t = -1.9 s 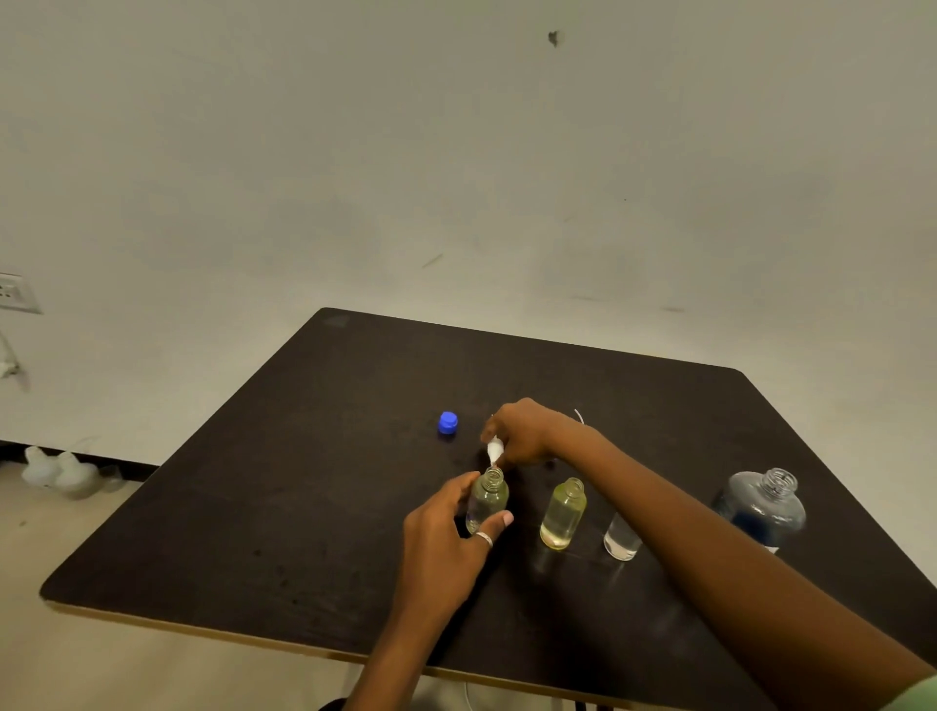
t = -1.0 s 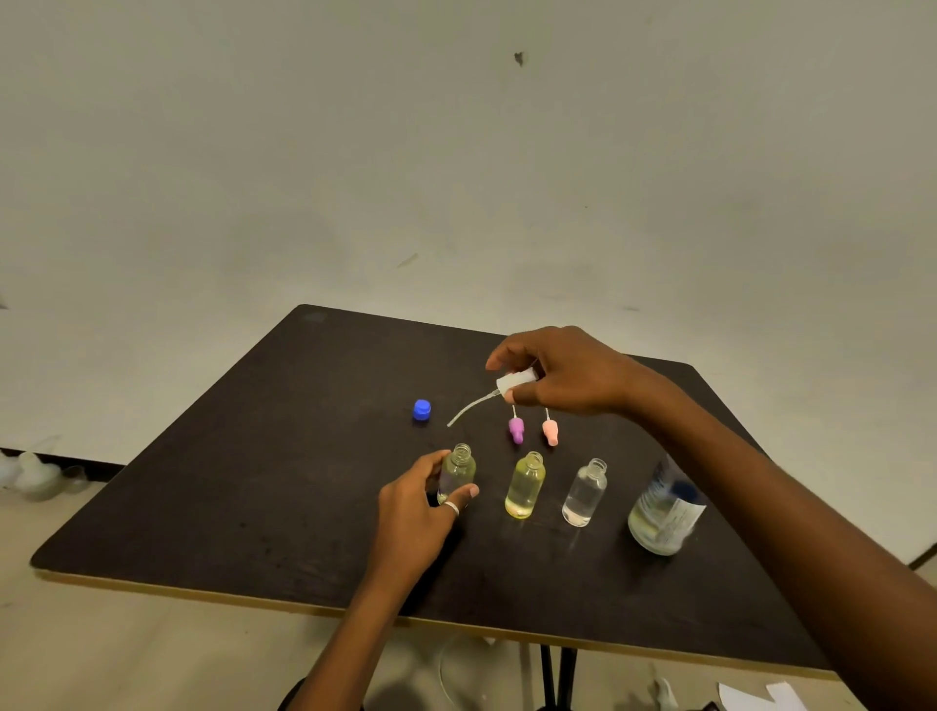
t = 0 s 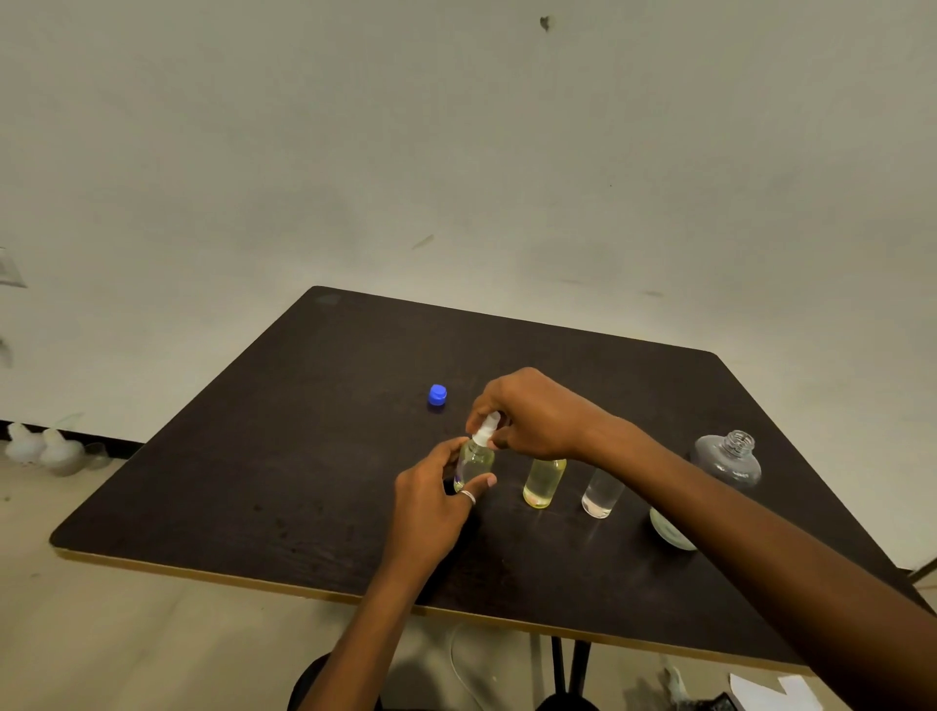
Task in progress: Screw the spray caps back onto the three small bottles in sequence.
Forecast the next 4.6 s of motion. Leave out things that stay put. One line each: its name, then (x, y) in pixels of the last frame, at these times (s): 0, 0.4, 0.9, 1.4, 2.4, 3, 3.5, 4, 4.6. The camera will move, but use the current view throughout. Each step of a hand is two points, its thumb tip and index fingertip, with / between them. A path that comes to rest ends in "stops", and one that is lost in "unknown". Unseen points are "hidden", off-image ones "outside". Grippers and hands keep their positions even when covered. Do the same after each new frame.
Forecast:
left hand: (493, 480)/(475, 438) (492, 479)/(474, 438) (493, 477)/(474, 440) (493, 479)/(476, 438) (492, 478)/(475, 436) (493, 477)/(473, 436) (493, 477)/(474, 436) (486, 482)/(471, 443) (469, 487)/(467, 457)
right hand: (490, 436)/(467, 428) (483, 439)/(465, 428) (452, 425)/(505, 427) (487, 437)/(461, 425) (480, 444)/(461, 423) (462, 430)/(495, 424) (473, 443)/(471, 430) (460, 429)/(490, 422) (471, 412)/(494, 431)

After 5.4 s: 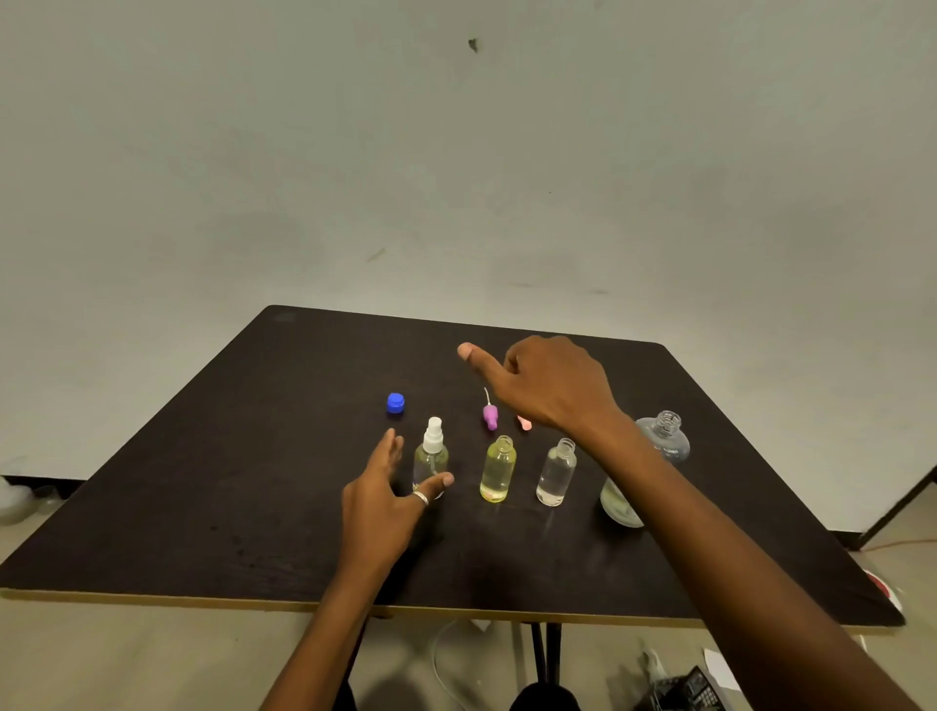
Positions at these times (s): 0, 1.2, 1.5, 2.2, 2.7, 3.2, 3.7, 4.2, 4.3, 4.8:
purple spray cap: (490, 416) (488, 419) (499, 408) (542, 367) (515, 409) (510, 433) stops
left hand: (450, 480)/(395, 428) (515, 476)/(497, 444) (516, 477)/(500, 443) (517, 480)/(500, 451) stops
right hand: (464, 344)/(524, 400) (484, 411)/(495, 406) (486, 411)/(489, 408) (539, 384)/(523, 370) (519, 418)/(497, 413) (511, 438)/(493, 432) (493, 446)/(499, 435) (479, 427)/(525, 436) (476, 432)/(524, 437) (506, 443)/(487, 438)

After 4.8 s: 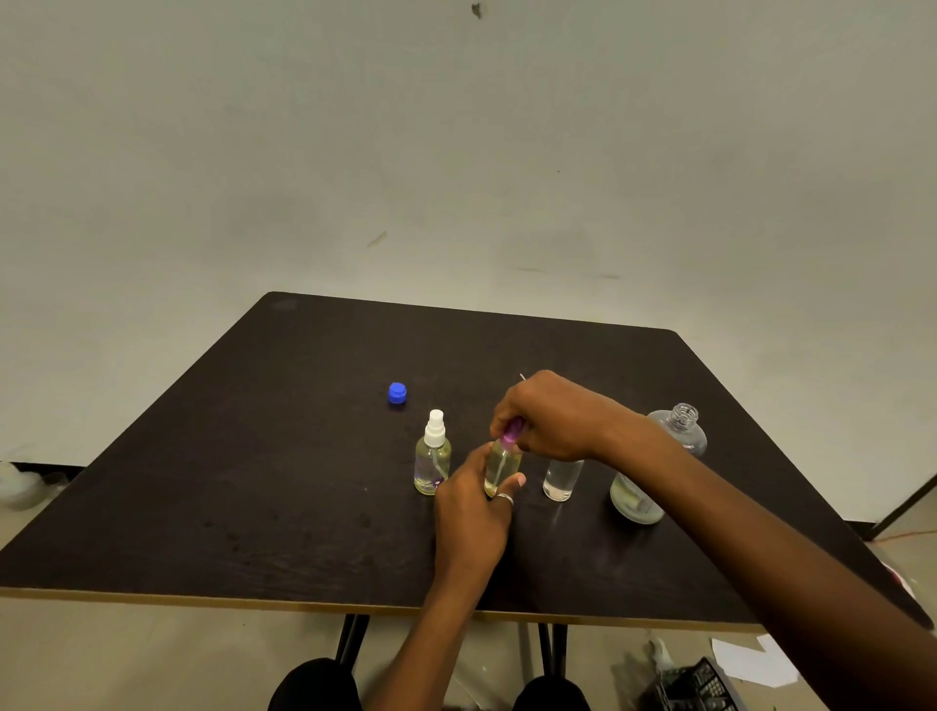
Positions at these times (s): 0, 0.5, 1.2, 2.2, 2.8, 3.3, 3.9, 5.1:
peach-pink spray cap: (533, 406) (533, 406) (533, 406) (533, 406) (533, 406) (533, 406) (539, 408) (607, 391)
left hand: (522, 473)/(508, 445) (521, 475)/(507, 446) (499, 490)/(499, 455) (519, 474)/(486, 431) (600, 504)/(549, 444) (585, 474)/(569, 445) stops
right hand: (511, 437)/(492, 431) (508, 435)/(501, 433) (498, 430)/(513, 431) (489, 409)/(524, 403) (544, 378)/(555, 386) (527, 387)/(546, 390) (530, 401)/(537, 399) (600, 402)/(583, 390)

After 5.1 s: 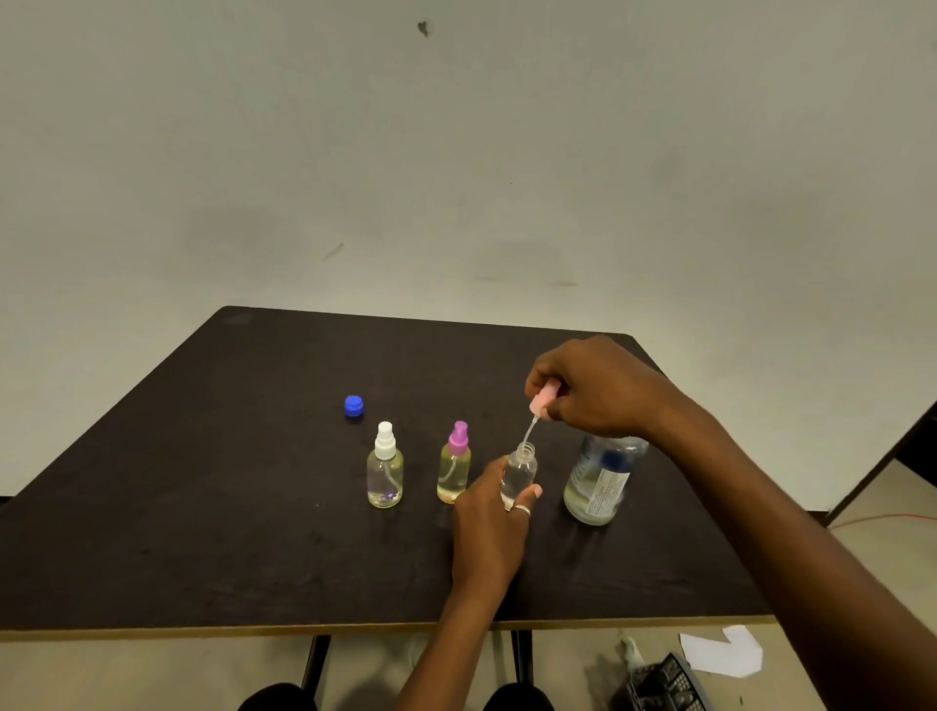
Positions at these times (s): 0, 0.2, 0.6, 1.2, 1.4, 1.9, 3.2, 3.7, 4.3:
peach-pink spray cap: (545, 397) (537, 415) (528, 441) (528, 434) (528, 432) (525, 445) stops
right hand: (544, 408)/(528, 397) (537, 424)/(520, 414) (531, 444)/(511, 441) (503, 444)/(531, 443) (492, 434)/(548, 448) (529, 448)/(507, 438) (523, 442)/(510, 444) (517, 452)/(508, 442) (515, 448)/(518, 440)

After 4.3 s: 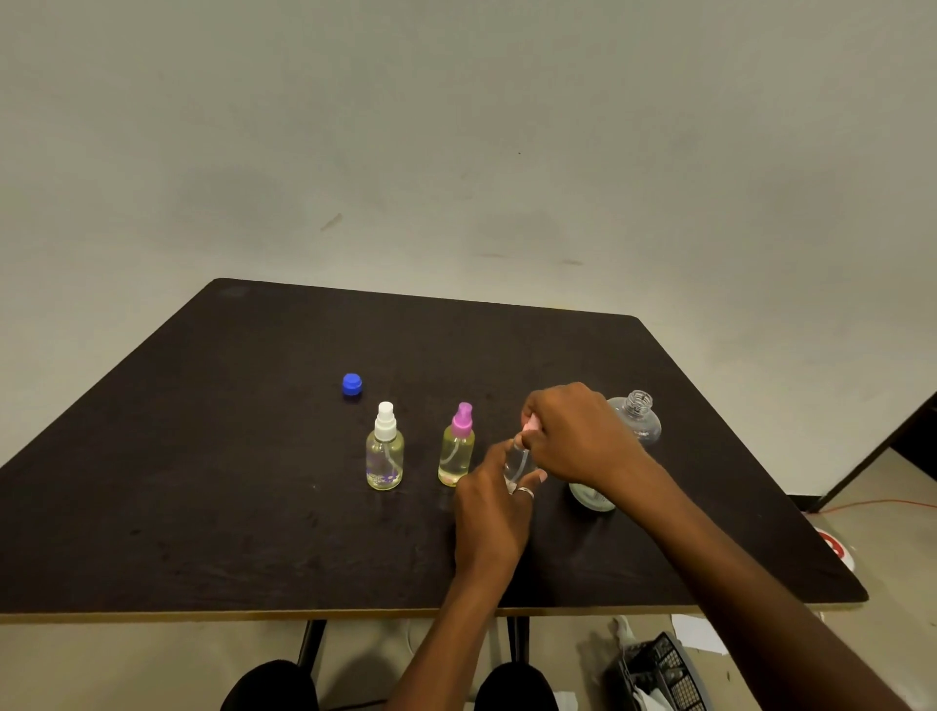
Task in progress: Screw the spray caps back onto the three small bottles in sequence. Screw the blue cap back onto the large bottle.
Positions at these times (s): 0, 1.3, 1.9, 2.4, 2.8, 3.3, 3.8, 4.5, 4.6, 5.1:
blue screw cap: (351, 384) (351, 384) (351, 384) (351, 384) (354, 392) (351, 370) (510, 350) (648, 394) (649, 394) (640, 390)
left hand: (537, 472)/(521, 445) (508, 504)/(495, 493) (342, 473)/(328, 441) (356, 472)/(346, 440) (357, 472)/(347, 441) (355, 473)/(346, 446) (344, 472)/(334, 444) (674, 490)/(588, 411) (675, 472)/(586, 399) (643, 452)/(587, 401)
right hand: (521, 431)/(524, 423) (519, 432)/(531, 424) (396, 370)/(393, 362) (366, 381)/(344, 371) (362, 385)/(355, 387) (363, 362)/(352, 367) (512, 359)/(497, 335) (658, 407)/(630, 384) (657, 407)/(629, 387) (647, 396)/(611, 385)

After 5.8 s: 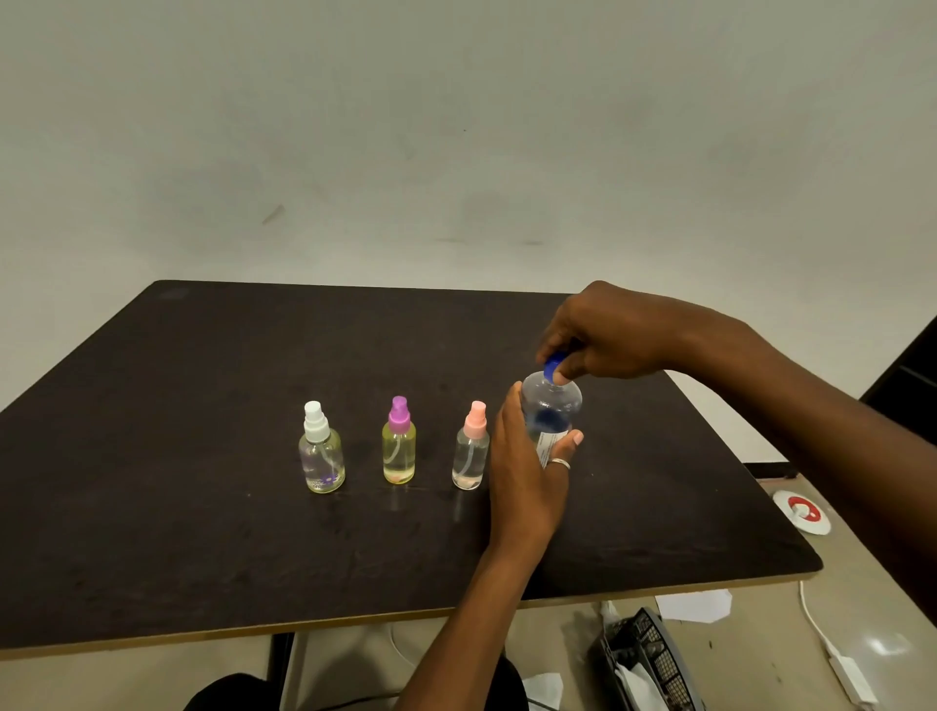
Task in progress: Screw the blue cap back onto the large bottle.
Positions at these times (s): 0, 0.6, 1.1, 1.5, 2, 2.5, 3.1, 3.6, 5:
blue screw cap: (556, 365) (569, 370) (580, 374) (581, 376) (582, 365) (578, 384) (579, 376) stops
left hand: (576, 427)/(521, 381) (578, 430)/(520, 384) (598, 438)/(539, 389) stops
right hand: (550, 375)/(535, 364) (522, 349)/(586, 370) (589, 376)/(559, 361) (590, 379)/(558, 369) (557, 366)/(587, 374) (543, 358)/(604, 372) (585, 377)/(558, 363) (555, 367)/(586, 371) (557, 372)/(585, 376)

